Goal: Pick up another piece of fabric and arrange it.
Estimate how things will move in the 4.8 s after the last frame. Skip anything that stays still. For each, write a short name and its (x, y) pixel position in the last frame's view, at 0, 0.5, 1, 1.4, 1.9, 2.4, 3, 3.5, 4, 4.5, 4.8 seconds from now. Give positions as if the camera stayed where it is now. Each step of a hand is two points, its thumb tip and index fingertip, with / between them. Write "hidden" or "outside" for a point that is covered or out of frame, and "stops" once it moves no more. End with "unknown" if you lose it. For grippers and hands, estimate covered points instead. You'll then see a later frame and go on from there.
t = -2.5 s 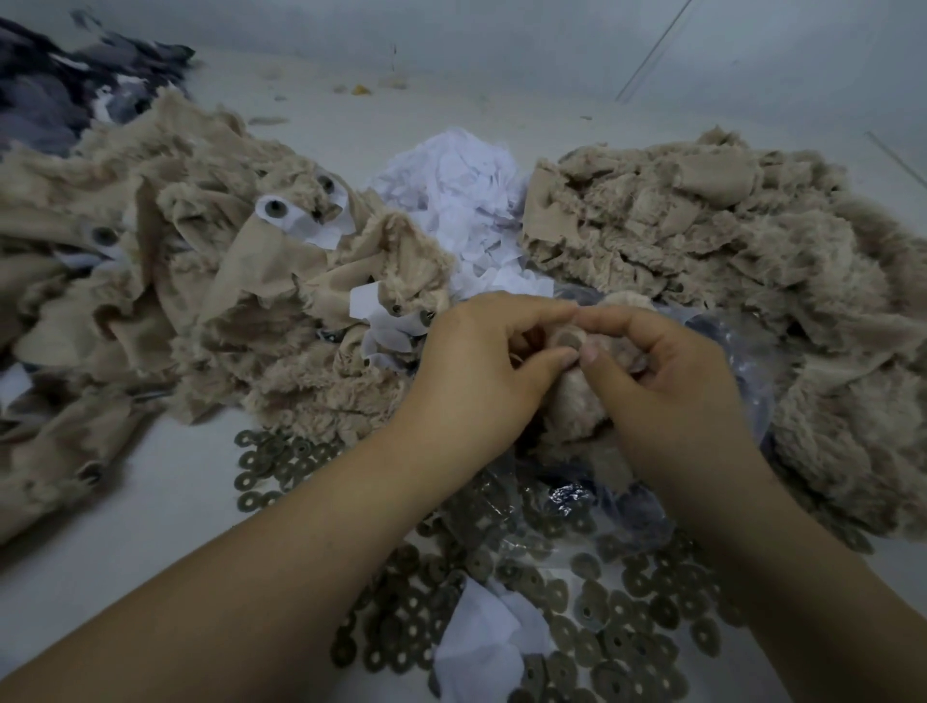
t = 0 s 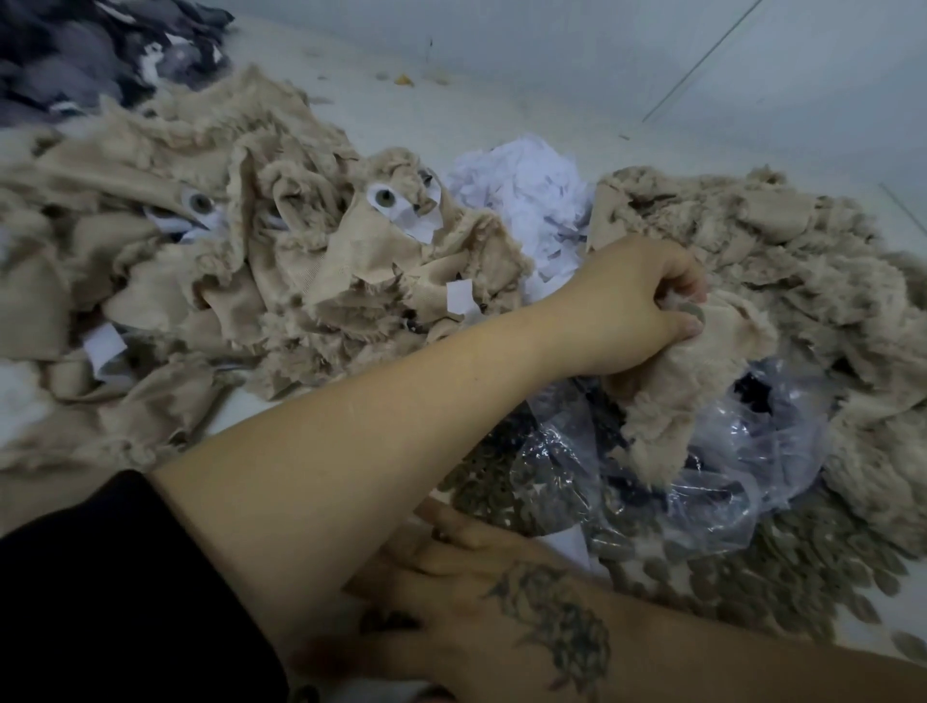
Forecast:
beige furry fabric piece: (688, 377) (677, 383) (674, 351) (655, 397) (663, 397) (669, 398) (648, 398) (649, 390) (655, 387) (656, 394) (661, 405)
clear plastic bag of black parts: (681, 457) (681, 457) (678, 438) (787, 433) stops
left hand: (690, 319)/(691, 297) (676, 326)/(678, 304) (658, 324)/(660, 307) (648, 340)/(655, 321) (642, 356)/(659, 334) (657, 372)/(651, 336) (628, 333)/(635, 348) (640, 342)/(656, 350) (640, 335)/(648, 344) (639, 314)/(638, 347) (642, 326)/(659, 347)

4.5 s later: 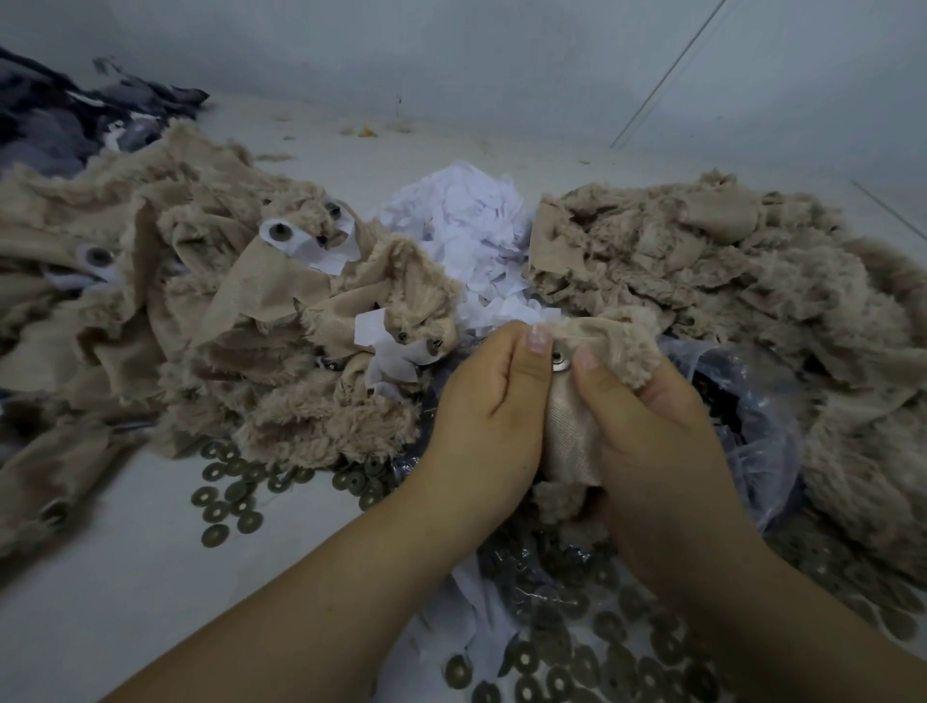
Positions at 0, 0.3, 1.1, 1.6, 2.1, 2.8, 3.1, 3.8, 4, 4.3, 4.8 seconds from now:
beige furry fabric piece: (575, 416) (579, 428) (577, 431) (574, 406) (584, 435) (580, 436) (569, 428) (568, 437) (577, 434) (580, 446) (567, 450)
left hand: (539, 326)/(559, 364) (547, 340)/(580, 362) (546, 343)/(581, 361) (555, 322)/(542, 356) (585, 365)/(545, 382) (563, 353)/(543, 383) (521, 338)/(523, 372) (539, 341)/(522, 398) (543, 347)/(525, 406) (544, 344)/(530, 399) (528, 342)/(523, 393)
right hand: (574, 351)/(545, 332) (586, 338)/(551, 339) (589, 343)/(546, 350) (595, 329)/(550, 322) (608, 323)/(539, 367) (587, 334)/(533, 358) (581, 337)/(521, 349) (560, 347)/(496, 364) (573, 341)/(507, 357) (569, 340)/(517, 362) (544, 357)/(494, 364)

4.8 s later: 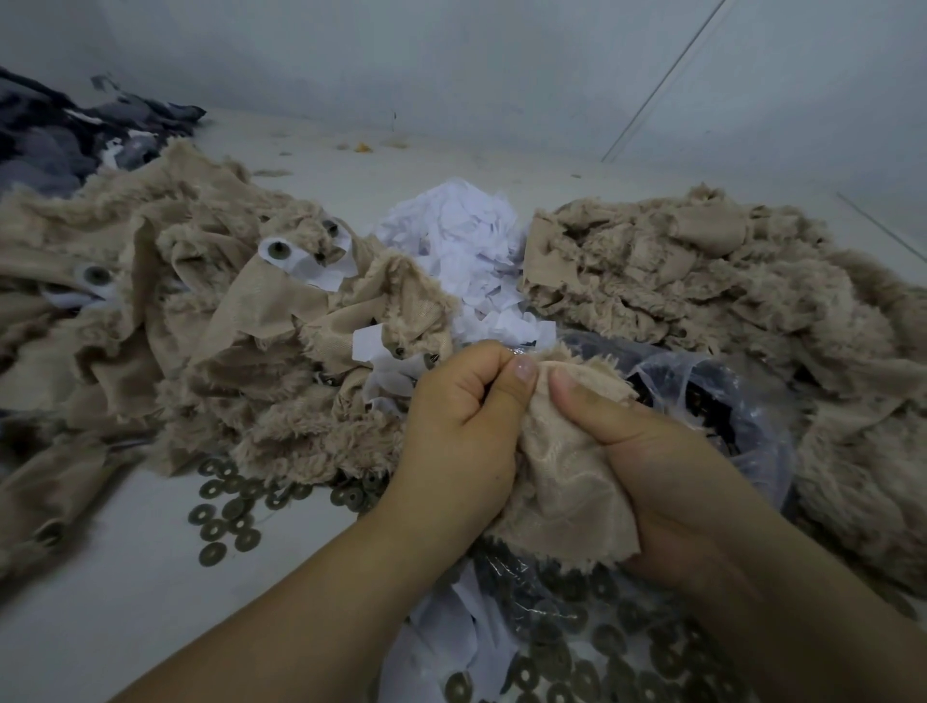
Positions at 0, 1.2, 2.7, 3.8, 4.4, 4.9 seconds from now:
beige furry fabric piece: (565, 464) (503, 388) (528, 411) (547, 441) (547, 474) (545, 472)
left hand: (525, 358)/(520, 408) (445, 305)/(458, 363) (485, 321)/(497, 372) (516, 340)/(527, 371) (553, 380)/(547, 388) (561, 385)/(548, 392)
right hand: (541, 373)/(491, 379) (615, 472)/(644, 504) (569, 402)/(578, 389) (573, 397)/(585, 347) (539, 405)/(551, 389) (555, 379)/(546, 378)

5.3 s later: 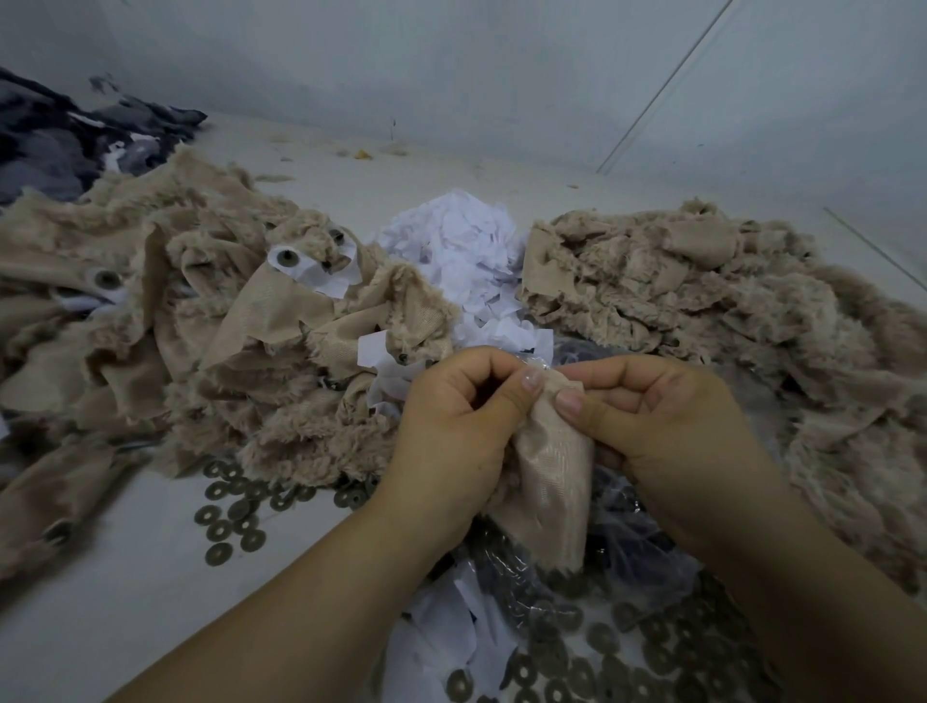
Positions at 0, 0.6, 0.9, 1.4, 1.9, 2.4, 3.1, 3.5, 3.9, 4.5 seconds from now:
beige furry fabric piece: (550, 467) (555, 470) (556, 472) (549, 472) (544, 472) (553, 471) (546, 463) (538, 438) (535, 431) (555, 447)
left hand: (532, 371)/(540, 391) (555, 389)/(547, 395) (557, 400)/(548, 402) (544, 404)/(536, 406) (542, 396)/(533, 405) (553, 404)/(533, 418) (539, 386)/(554, 386) (525, 367)/(534, 370) (516, 362)/(524, 366) (550, 383)/(550, 370)
right hand: (564, 402)/(551, 385) (558, 401)/(552, 375) (564, 398)/(555, 376) (552, 411)/(545, 354) (556, 403)/(561, 398) (557, 400)/(550, 398) (561, 410)/(541, 391) (580, 386)/(548, 369) (577, 407)/(578, 313) (556, 418)/(560, 354)

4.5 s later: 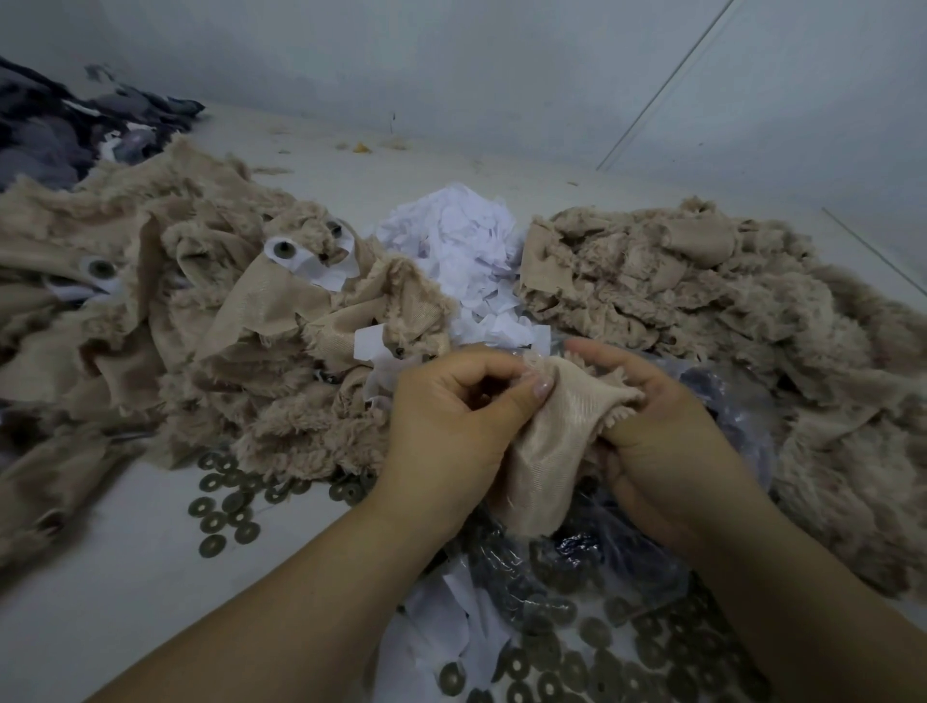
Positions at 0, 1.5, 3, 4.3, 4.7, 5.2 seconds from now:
beige furry fabric piece: (550, 442) (553, 455) (555, 469) (566, 471) (549, 484) (529, 476)
left hand: (546, 378)/(547, 365) (536, 380)/(548, 389) (543, 391)/(551, 409) (534, 388)/(548, 375) (516, 388)/(533, 388) (500, 326)/(504, 329)
right hand: (552, 413)/(557, 350) (560, 385)/(564, 368) (555, 391)/(560, 392) (556, 391)/(563, 372) (552, 405)/(538, 383) (541, 407)/(531, 385)

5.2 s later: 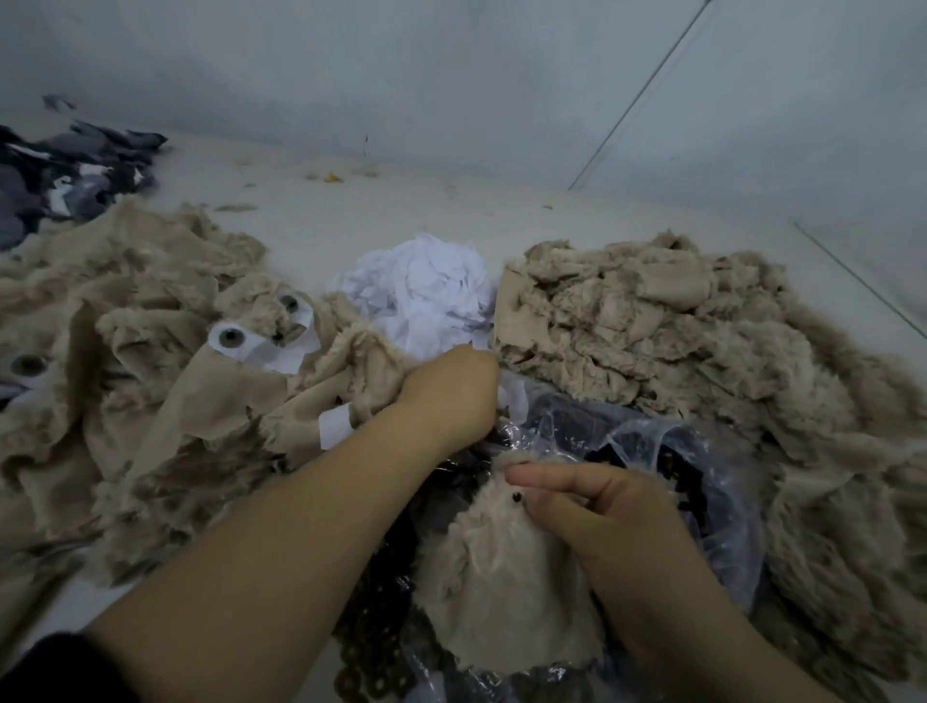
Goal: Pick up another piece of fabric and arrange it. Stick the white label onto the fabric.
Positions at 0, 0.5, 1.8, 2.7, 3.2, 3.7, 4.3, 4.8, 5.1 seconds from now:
beige furry fabric piece: (507, 580) (511, 569) (514, 573) (517, 574) (515, 570) (516, 574) (515, 559) (519, 565) (517, 567)
white label strip with holes: (511, 394) (515, 396) (505, 418) (505, 414) (504, 420) (482, 398) (504, 383) (529, 427) (514, 421)
small white fabric scrap: hidden hidden (538, 449) (530, 439) (531, 440) (529, 459) (532, 468) (540, 467) (489, 516)
left hand: (475, 388)/(478, 390) (486, 375)/(484, 382) (460, 370)/(467, 379) (458, 378)/(473, 375) (478, 401)/(503, 389) (446, 364)/(463, 356) (487, 370)/(495, 340) (548, 474)/(546, 465) (504, 487)/(504, 487)
right hand: (518, 494)/(505, 476) (513, 476)/(501, 468) (520, 486)/(526, 490) (521, 494)/(539, 504) (516, 485)/(508, 455) (521, 481)/(533, 510) (517, 462)/(535, 420) (520, 464)/(529, 432) (519, 483)/(543, 418)

